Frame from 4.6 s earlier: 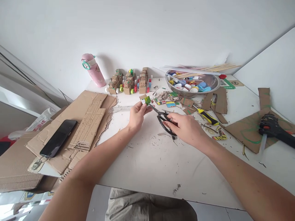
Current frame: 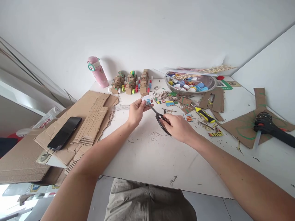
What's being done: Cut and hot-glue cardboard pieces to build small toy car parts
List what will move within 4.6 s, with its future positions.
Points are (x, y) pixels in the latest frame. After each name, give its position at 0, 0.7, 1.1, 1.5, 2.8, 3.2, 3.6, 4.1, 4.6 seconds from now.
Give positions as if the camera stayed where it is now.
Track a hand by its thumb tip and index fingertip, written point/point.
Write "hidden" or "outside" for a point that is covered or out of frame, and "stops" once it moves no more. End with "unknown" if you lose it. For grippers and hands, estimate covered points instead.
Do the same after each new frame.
small folded cardboard piece with green print: (147, 100) (146, 99) (146, 99) (146, 99) (141, 99) (141, 99) (145, 102) stops
black scissors: (160, 118) (161, 119) (160, 118) (159, 119) (171, 114) stops
yellow and black screwdriver: (202, 112) (202, 112) (202, 112) (202, 112) hidden hidden (166, 111) (160, 114) (157, 111)
left hand: (147, 98)/(148, 100) (148, 98)/(148, 102) (149, 99)/(150, 103) (148, 100)/(150, 103) (141, 99)/(142, 102) (142, 99)/(143, 102) (147, 101)/(144, 107) (148, 101)/(149, 106) (147, 102)/(150, 102)
right hand: (158, 119)/(164, 124) (151, 116)/(162, 125) (154, 119)/(167, 125) (155, 119)/(166, 124) (186, 109)/(184, 105) unknown

